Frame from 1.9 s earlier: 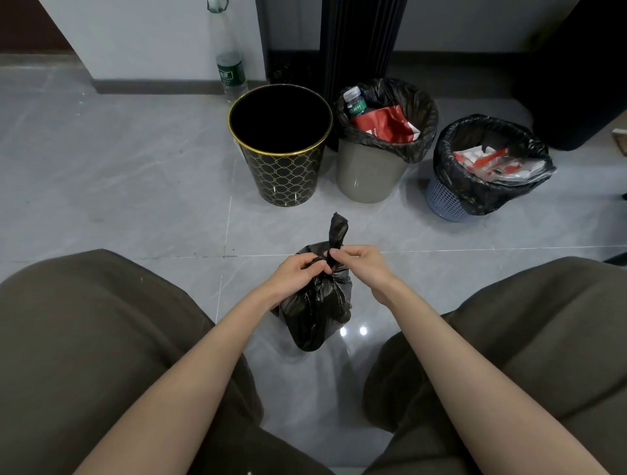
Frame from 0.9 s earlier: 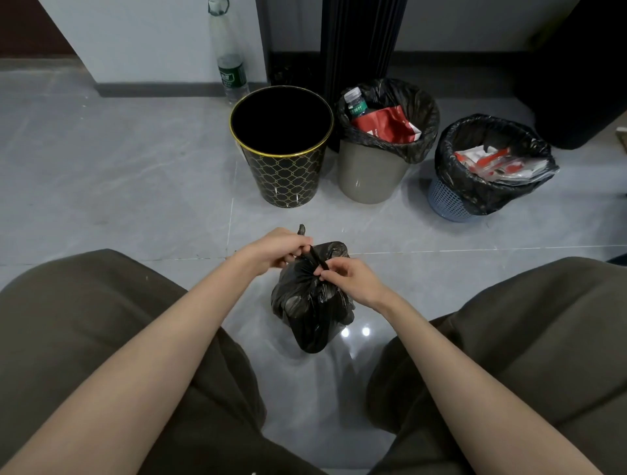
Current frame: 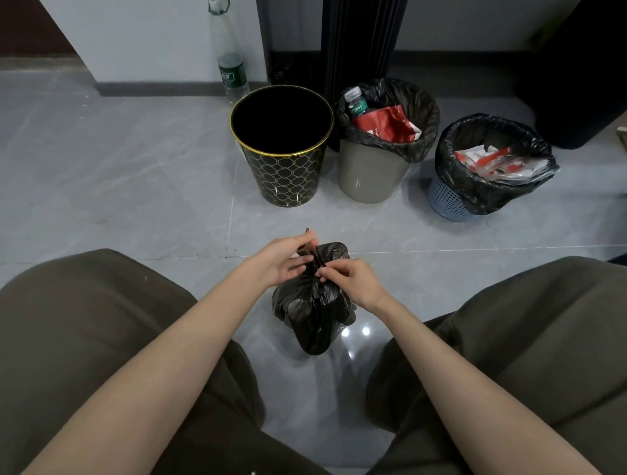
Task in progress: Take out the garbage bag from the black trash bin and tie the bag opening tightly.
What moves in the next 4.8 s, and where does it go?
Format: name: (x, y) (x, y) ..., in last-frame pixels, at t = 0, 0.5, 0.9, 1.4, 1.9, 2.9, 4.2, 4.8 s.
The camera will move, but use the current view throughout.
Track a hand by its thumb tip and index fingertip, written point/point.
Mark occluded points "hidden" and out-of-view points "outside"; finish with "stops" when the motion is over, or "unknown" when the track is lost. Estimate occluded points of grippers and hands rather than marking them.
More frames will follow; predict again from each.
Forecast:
small black garbage bag: (313, 302) (314, 301) (316, 302) (320, 302) (320, 301) (320, 302) (320, 305) (330, 314)
left hand: (319, 232)/(322, 245) (306, 253)/(309, 246) (312, 229)/(312, 249) (320, 250)/(321, 262) (319, 247)/(319, 254) (320, 260)/(318, 260) (325, 263)/(351, 243) (320, 285)/(308, 274)
right hand: (320, 268)/(317, 275) (321, 268)/(321, 270) (323, 263)/(318, 268) (335, 259)/(328, 258) (330, 254)/(323, 256) (333, 259)/(327, 266) (347, 278)/(334, 276) (343, 275)/(335, 272)

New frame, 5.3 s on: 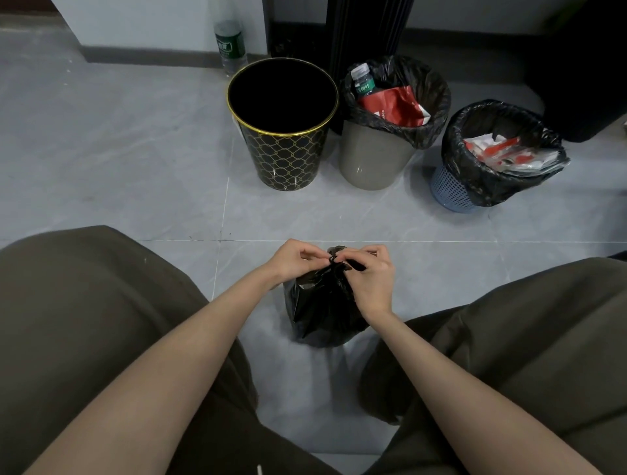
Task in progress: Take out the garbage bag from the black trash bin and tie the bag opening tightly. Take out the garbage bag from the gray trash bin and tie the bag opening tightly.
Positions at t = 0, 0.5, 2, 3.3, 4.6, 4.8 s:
small black garbage bag: (325, 302) (328, 302) (325, 296) (267, 203) (253, 194) (253, 194)
left hand: (325, 265)/(327, 257) (325, 261)/(326, 256) (311, 277)/(306, 259) (243, 165)/(229, 146) (349, 131)/(348, 110) (355, 132)/(352, 112)
right hand: (341, 264)/(337, 253) (341, 260)/(337, 255) (338, 275)/(347, 263) (277, 173)/(289, 161) (394, 147)/(385, 141) (391, 152)/(384, 148)

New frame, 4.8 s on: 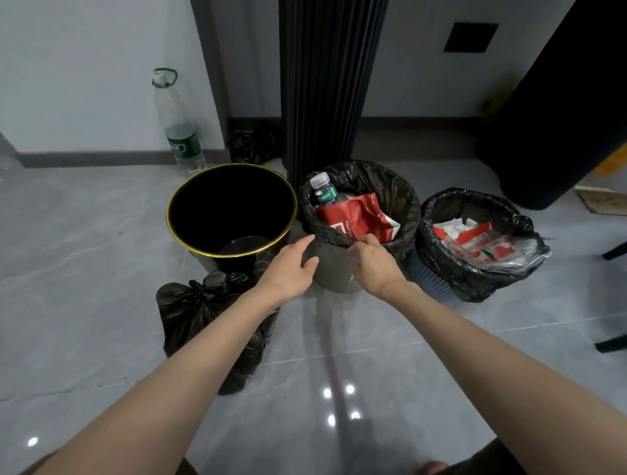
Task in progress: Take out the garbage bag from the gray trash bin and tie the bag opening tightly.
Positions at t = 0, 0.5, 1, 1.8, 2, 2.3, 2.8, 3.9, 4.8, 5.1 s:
black garbage bag with red wrapper and bottle: (360, 209) (361, 257) (354, 310) (358, 308) (361, 317) (357, 351) (356, 336) (360, 345) (366, 352) (359, 376)
gray plastic trash bin: (341, 257) (343, 311) (343, 375) (349, 386) (348, 387) (346, 415) (339, 412) stops
left hand: (316, 255)/(311, 229) (311, 290)/(302, 280) (302, 331)/(299, 349) (293, 341)/(283, 362) (300, 357)/(294, 378) (293, 346)/(276, 374) (303, 312)/(272, 294) (263, 285)/(268, 278) (267, 297)/(275, 291) (296, 338)/(310, 343)
right hand: (362, 265)/(352, 257) (360, 317)/(349, 318) (363, 357)/(358, 354) (433, 340)/(433, 340) (437, 322)/(441, 328) (400, 357)/(405, 363) (440, 312)/(429, 329) (393, 264)/(397, 272) (459, 280)/(446, 292) (410, 348)/(413, 373)

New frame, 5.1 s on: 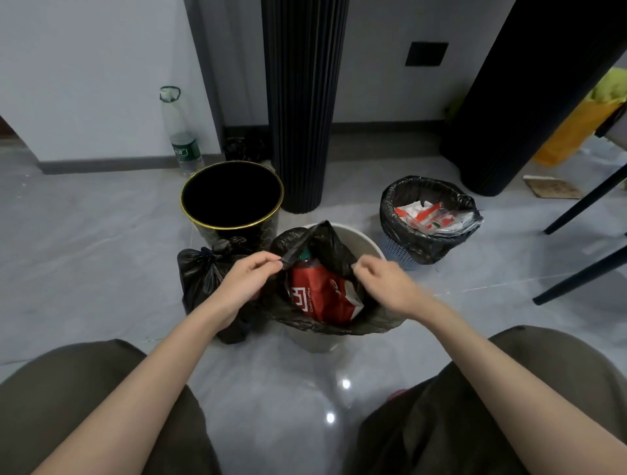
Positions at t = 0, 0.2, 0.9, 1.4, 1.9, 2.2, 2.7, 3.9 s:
black garbage bag with red wrapper and bottle: (324, 284) (317, 289) (314, 278) (315, 276) (325, 266) (333, 263) (337, 260) (353, 228)
gray plastic trash bin: (318, 336) (318, 336) (318, 336) (318, 336) (328, 309) (340, 314) (331, 311) (341, 293)
left hand: (282, 259)/(291, 263) (291, 281)/(297, 286) (299, 312)/(308, 306) (304, 303)/(313, 295) (320, 315)/(287, 268) (335, 307)/(294, 263) (333, 302)/(287, 255) (334, 298)/(296, 243)
right hand: (358, 266)/(360, 282) (331, 323)/(336, 328) (338, 304)/(324, 279) (335, 300)/(316, 293) (352, 270)/(334, 258) (349, 249)/(340, 242) (357, 247)/(347, 238) (400, 187)/(399, 178)

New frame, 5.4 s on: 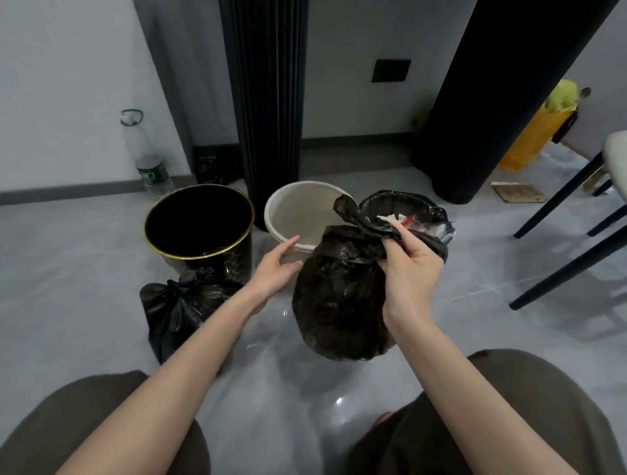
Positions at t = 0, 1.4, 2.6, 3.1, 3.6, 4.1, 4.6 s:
black garbage bag with red wrapper and bottle: (345, 289) (261, 397) (248, 410) (253, 411) (248, 426) (237, 430) (241, 429)
gray plastic trash bin: (306, 230) (309, 244) stops
left hand: (301, 263)/(298, 235) (199, 361)/(198, 366) (164, 344)/(171, 353) (145, 344)/(150, 351) (166, 342)/(168, 355) (164, 340)/(165, 347) (142, 341)/(154, 344)
right hand: (379, 234)/(381, 212) (297, 348)/(295, 344) (313, 357)/(319, 358) (348, 334)/(353, 325) (202, 433)/(218, 338) (187, 410)/(214, 406) (218, 382)/(211, 393)

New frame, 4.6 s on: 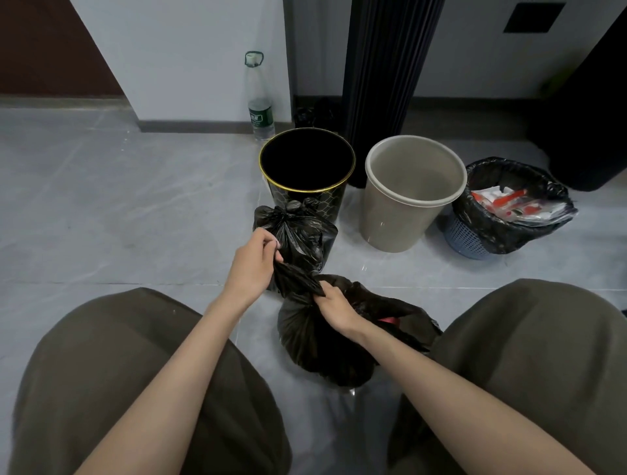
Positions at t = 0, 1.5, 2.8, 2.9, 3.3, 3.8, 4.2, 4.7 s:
black garbage bag with red wrapper and bottle: (333, 332) (339, 339) (343, 336) (344, 335) (344, 345) (359, 340) (356, 341) (354, 338)
left hand: (270, 241)/(277, 245) (315, 271)/(302, 293) (307, 260)/(322, 270) (307, 261)/(325, 270) (365, 322)/(354, 283) (374, 315)/(362, 320) (379, 326)/(357, 309) (376, 325)/(358, 305)
right hand: (313, 295)/(309, 300) (321, 303)/(324, 306) (350, 343)/(364, 286) (372, 349)/(386, 293) (389, 332)/(392, 349) (395, 288)/(388, 307) (399, 305)/(403, 303) (418, 310)/(413, 310)

